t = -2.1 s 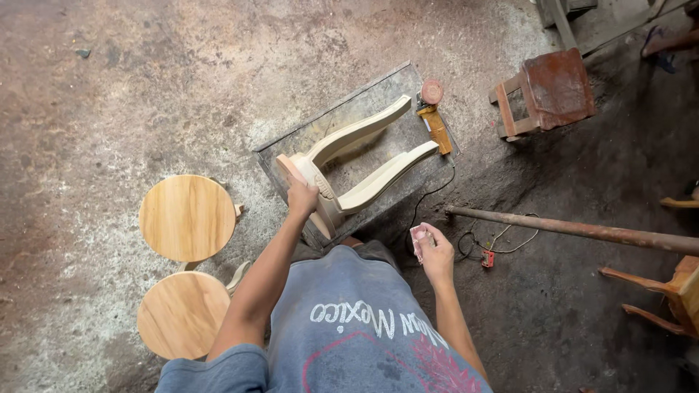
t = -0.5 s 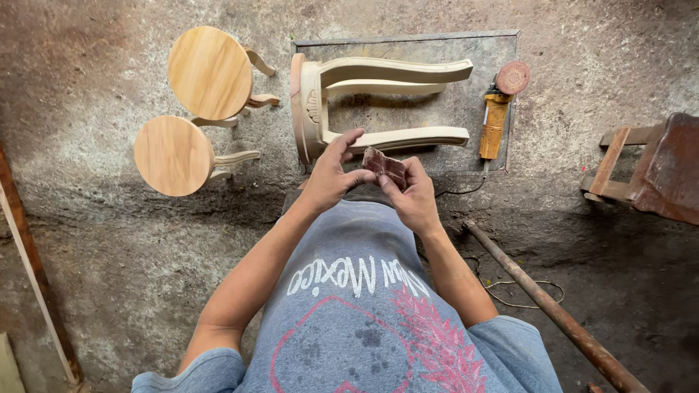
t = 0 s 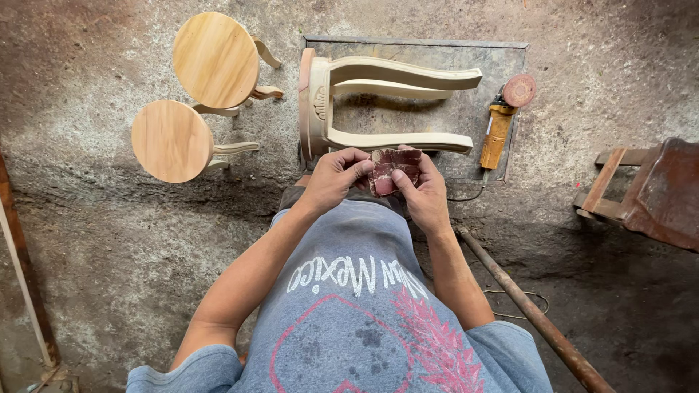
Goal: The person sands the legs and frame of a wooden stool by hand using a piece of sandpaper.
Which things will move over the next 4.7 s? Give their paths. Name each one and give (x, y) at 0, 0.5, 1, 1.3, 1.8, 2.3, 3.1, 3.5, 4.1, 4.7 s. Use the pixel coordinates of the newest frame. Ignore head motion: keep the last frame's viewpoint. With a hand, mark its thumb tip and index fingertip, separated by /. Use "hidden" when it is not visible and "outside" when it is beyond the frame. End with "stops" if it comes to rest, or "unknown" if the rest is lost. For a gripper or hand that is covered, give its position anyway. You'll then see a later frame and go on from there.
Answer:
pale wooden stool with carved apron: (380, 107) (380, 107) (380, 107) (380, 107) (380, 107) (380, 107) (362, 110) (363, 124) (360, 120) (361, 118)
piece of sandpaper: (394, 171) (383, 171) (382, 176) (378, 183) (374, 178) (372, 181) (363, 141) (330, 107) (324, 104) (324, 101)
left hand: (369, 164)/(374, 164) (369, 171)/(373, 153) (366, 176)/(370, 160) (366, 178)/(366, 173) (356, 182)/(357, 176) (352, 176)/(352, 178) (326, 126)/(322, 118) (311, 115)/(312, 111) stops
right hand: (396, 172)/(400, 149) (388, 176)/(397, 137) (384, 182)/(383, 159) (379, 190)/(381, 170) (376, 185)/(371, 175) (374, 192)/(367, 179) (361, 149)/(355, 142) (329, 115)/(329, 107) stops

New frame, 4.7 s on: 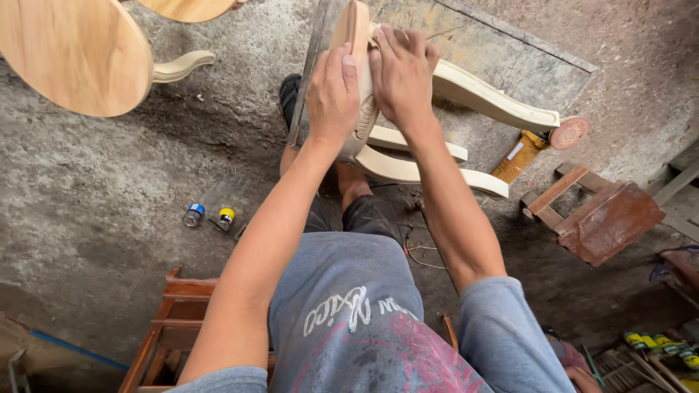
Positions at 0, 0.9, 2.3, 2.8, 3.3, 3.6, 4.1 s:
pale wooden stool with carved apron: (439, 111) (436, 109) (442, 116) (434, 136) (423, 142) (421, 146) (426, 135)
piece of sandpaper: (377, 36) (373, 69) (398, 159) (357, 187) (374, 96) (374, 92) (342, 176)
left hand: (348, 63)/(348, 50) (345, 57)/(345, 47) (361, 55)/(354, 38) (370, 67)/(354, 40) (360, 72)/(349, 54) (357, 72)/(345, 49) (358, 56)/(345, 36)
right hand: (376, 66)/(379, 44) (376, 84)/(374, 57) (384, 182)/(386, 151) (350, 197)/(364, 181) (365, 119)/(380, 96) (365, 118)/(378, 95) (345, 180)/(359, 162)

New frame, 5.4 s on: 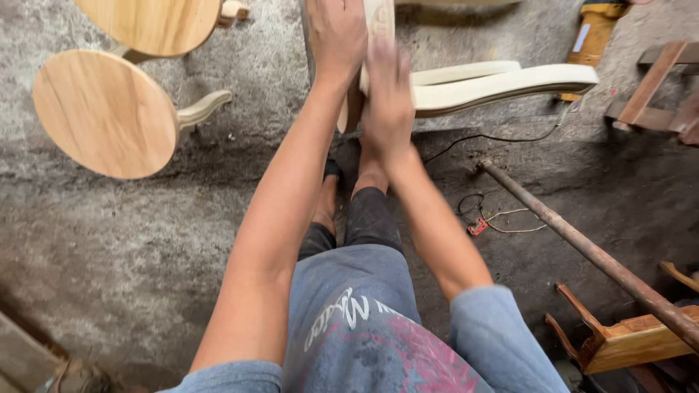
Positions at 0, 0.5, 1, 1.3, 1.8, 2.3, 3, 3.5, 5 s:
pale wooden stool with carved apron: hidden (464, 55) (452, 61) (480, 39) outside outside (495, 5) (478, 23) (465, 14)
piece of sandpaper: (377, 60) (393, 108) (463, 120) (485, 111) (433, 56) (486, 60) (442, 73) (535, 58) hidden
right hand: (375, 97)/(371, 64) (390, 126)/(392, 99) (457, 131)/(467, 107) (479, 124)/(488, 98) (424, 83)/(415, 66) (480, 93)/(476, 65) (455, 88)/(461, 64) (519, 74)/(533, 50) (597, 57)/(587, 50)

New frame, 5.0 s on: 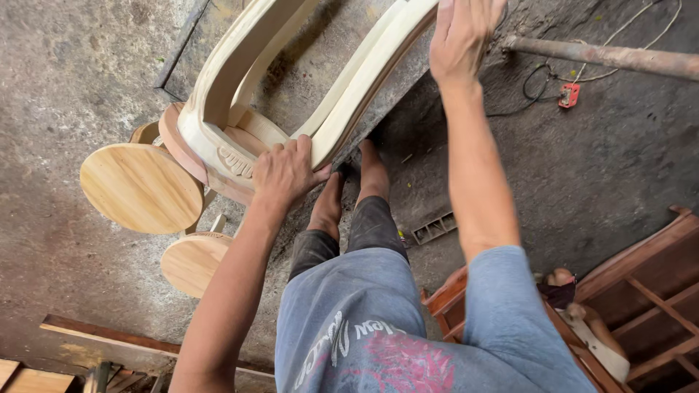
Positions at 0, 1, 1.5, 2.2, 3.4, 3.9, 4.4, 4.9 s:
pale wooden stool with carved apron: (289, 87) (280, 71) (298, 74) (318, 74) (309, 76) (310, 64) (302, 61) (298, 63)
piece of sandpaper: hidden (412, 123) (446, 93) (327, 85) outside outside outside (307, 103)
left hand: (332, 171)/(298, 153) (321, 159)/(302, 101) (288, 122)/(273, 70) (314, 127)/(300, 77) (306, 132)/(289, 78) (304, 128)/(286, 77) (300, 124)/(281, 75) (304, 120)/(286, 73)
right hand: (438, 11)/outside (415, 133)/(412, 109) (443, 111)/(443, 80) (360, 67)/(341, 31) outside outside (382, 38)/outside (327, 99)/(306, 75)

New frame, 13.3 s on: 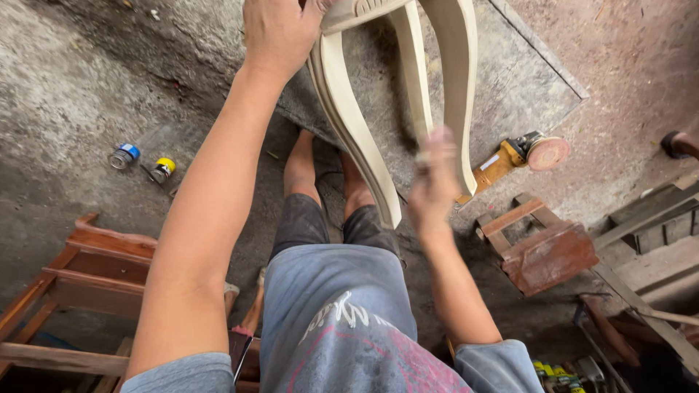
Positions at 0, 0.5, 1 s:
pale wooden stool with carved apron: (393, 82) (391, 58) (393, 61)
piece of sandpaper: (430, 151) (351, 104) (348, 72)
right hand: (432, 167)/(434, 143) (343, 120)/(340, 83) (351, 86)/(348, 70)

